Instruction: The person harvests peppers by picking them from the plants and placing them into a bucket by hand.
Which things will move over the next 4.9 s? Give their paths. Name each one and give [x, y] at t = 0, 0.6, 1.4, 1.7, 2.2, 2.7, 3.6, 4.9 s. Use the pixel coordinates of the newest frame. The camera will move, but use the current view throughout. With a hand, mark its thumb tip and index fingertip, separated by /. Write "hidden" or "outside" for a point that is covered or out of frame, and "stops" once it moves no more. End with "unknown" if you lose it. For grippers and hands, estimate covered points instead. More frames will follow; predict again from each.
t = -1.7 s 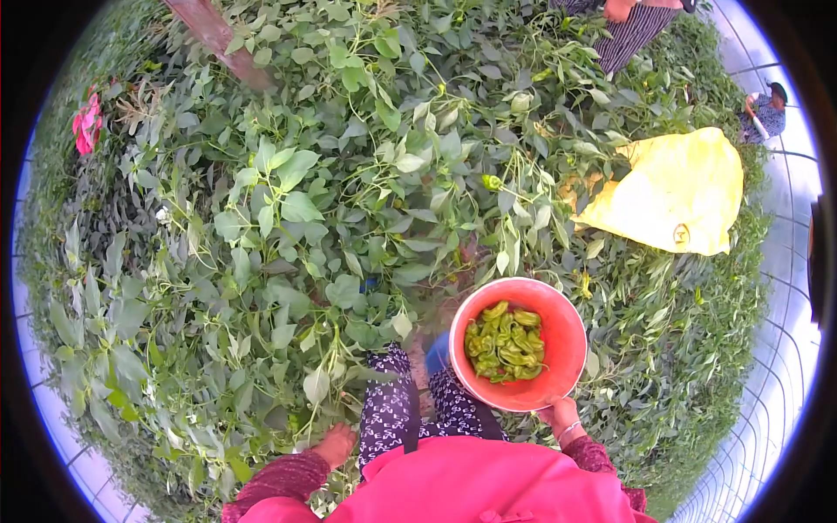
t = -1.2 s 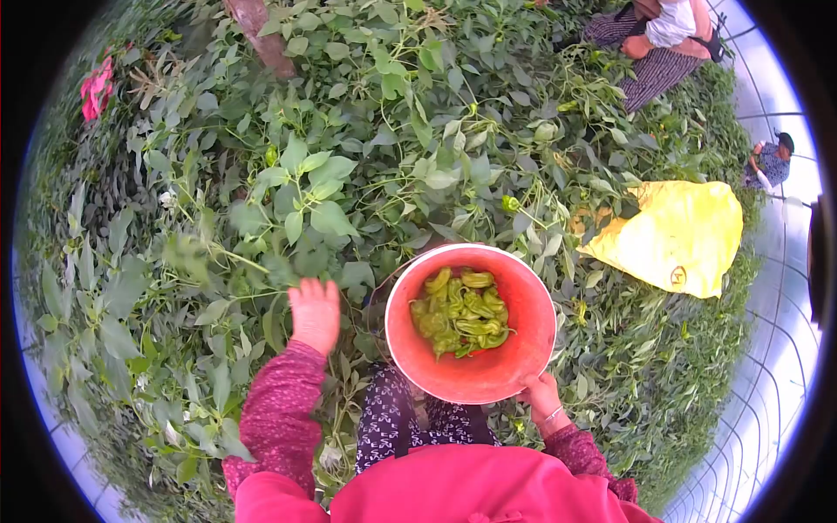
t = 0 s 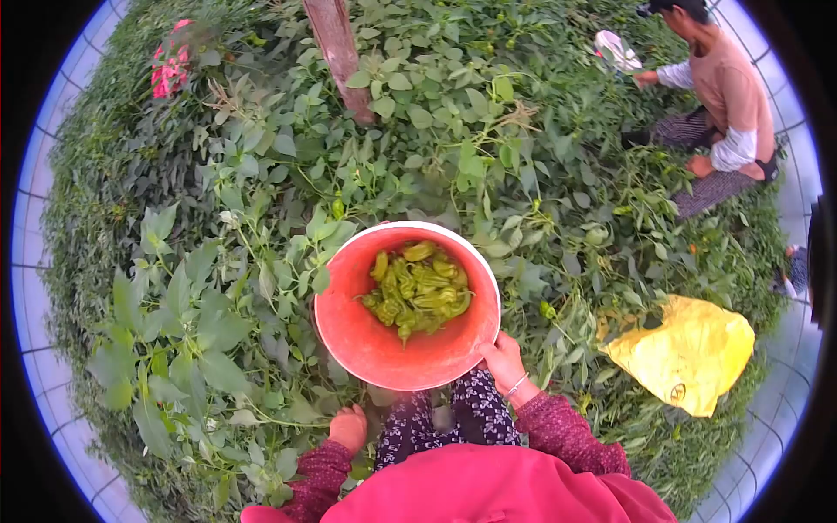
red plastic bucket: [407, 306] [506, 235] [455, 263] [404, 277] [311, 268] [308, 259] stops
left hand: [357, 422]/[352, 410] [404, 324]/[402, 318] [306, 255]/[300, 253] [252, 297]/[245, 299] [253, 326]/[250, 327] [253, 303]/[250, 301] [418, 273]/[423, 264] [455, 295]/[453, 300]
right hand: [481, 347]/[476, 335] [541, 293]/[535, 292] [504, 310]/[504, 304] [470, 304]/[472, 292] [358, 272]/[363, 262] [340, 261]/[353, 258] [465, 301]/[461, 288] [484, 242]/[481, 236]

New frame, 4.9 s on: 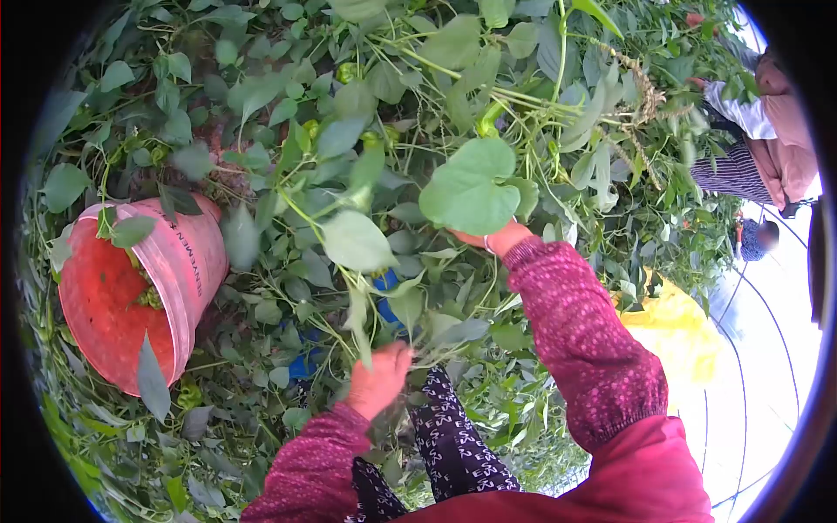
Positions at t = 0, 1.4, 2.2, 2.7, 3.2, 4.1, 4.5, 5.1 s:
green pepper: hidden hidden hidden hidden [141, 347] [138, 231] [138, 231] hidden
left hand: [409, 348]/[401, 345] [374, 248]/[373, 237] [407, 299]/[405, 290] [429, 353]/[427, 352] [91, 365]/[85, 339] [306, 341]/[299, 314] [304, 327]/[292, 291] [351, 25]/outside
right hand: [452, 218]/[445, 203] [470, 218]/[460, 199] [421, 250]/[412, 250] [423, 233]/[418, 254] [435, 273]/[445, 261] [422, 297]/[422, 297] [386, 322]/[392, 314] [339, 340]/[342, 327]

